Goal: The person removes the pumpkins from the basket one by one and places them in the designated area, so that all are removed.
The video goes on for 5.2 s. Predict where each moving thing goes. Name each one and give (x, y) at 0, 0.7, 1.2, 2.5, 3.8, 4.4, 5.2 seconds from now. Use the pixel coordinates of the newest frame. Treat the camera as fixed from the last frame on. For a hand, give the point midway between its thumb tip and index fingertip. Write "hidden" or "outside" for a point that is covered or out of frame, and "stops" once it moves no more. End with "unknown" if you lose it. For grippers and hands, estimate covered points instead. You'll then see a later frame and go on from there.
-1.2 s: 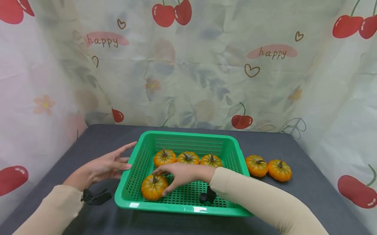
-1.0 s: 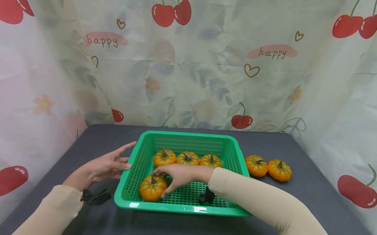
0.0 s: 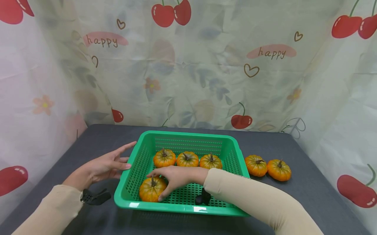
small orange pumpkin: (153, 189) (154, 183) (157, 173) (188, 151) (233, 137) (253, 138) (281, 144)
right hand: (153, 184) (155, 178) (159, 169) (188, 149) (232, 135) (251, 136) (279, 141)

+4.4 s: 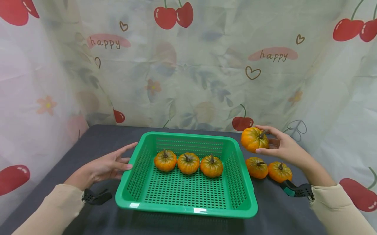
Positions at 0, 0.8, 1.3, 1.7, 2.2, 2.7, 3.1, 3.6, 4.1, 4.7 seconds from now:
small orange pumpkin: (254, 140) (283, 146) (293, 152) (300, 157) (303, 161) (303, 167) (302, 171) stops
right hand: (253, 137) (280, 143) (290, 148) (298, 152) (300, 158) (300, 162) (299, 164) (297, 166) stops

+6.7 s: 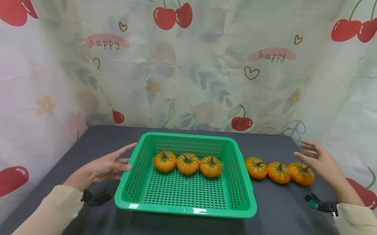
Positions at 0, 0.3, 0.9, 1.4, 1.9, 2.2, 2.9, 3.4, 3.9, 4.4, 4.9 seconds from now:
small orange pumpkin: (211, 167) (211, 167) (211, 167) (211, 167) (211, 167) (211, 167) (211, 167) (211, 167) (211, 168) (211, 166) (212, 159)
right hand: (294, 146) (284, 141) (258, 135) (238, 134) (216, 136) (207, 140) (202, 153) (203, 162) (203, 166) (203, 163) (206, 156)

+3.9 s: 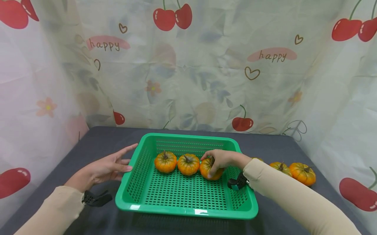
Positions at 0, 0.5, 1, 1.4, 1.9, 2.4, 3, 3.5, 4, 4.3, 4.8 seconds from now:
small orange pumpkin: (211, 168) (212, 167) (213, 160) (217, 151) (228, 143) (243, 142) (260, 150) (270, 161) (271, 176) (269, 185) (268, 193)
right hand: (204, 166) (204, 163) (206, 156) (210, 148) (221, 139) (236, 137) (253, 144) (262, 153) (263, 167) (260, 176) (257, 184)

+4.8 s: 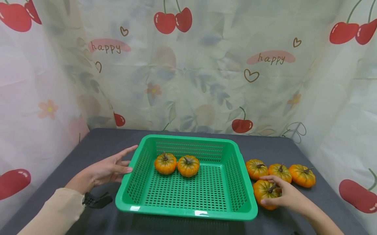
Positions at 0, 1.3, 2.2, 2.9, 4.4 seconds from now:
right hand: (257, 185) (256, 187) (256, 187) (258, 180) (242, 137)

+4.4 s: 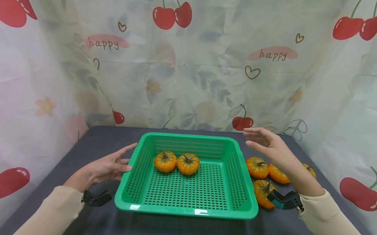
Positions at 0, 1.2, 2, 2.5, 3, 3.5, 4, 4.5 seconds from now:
small orange pumpkin: (188, 164) (188, 164) (188, 164) (188, 164) (187, 166) (188, 167) (188, 160) (190, 151)
right hand: (243, 136) (198, 136) (185, 148) (184, 158) (184, 163) (184, 163) (184, 157) (186, 148)

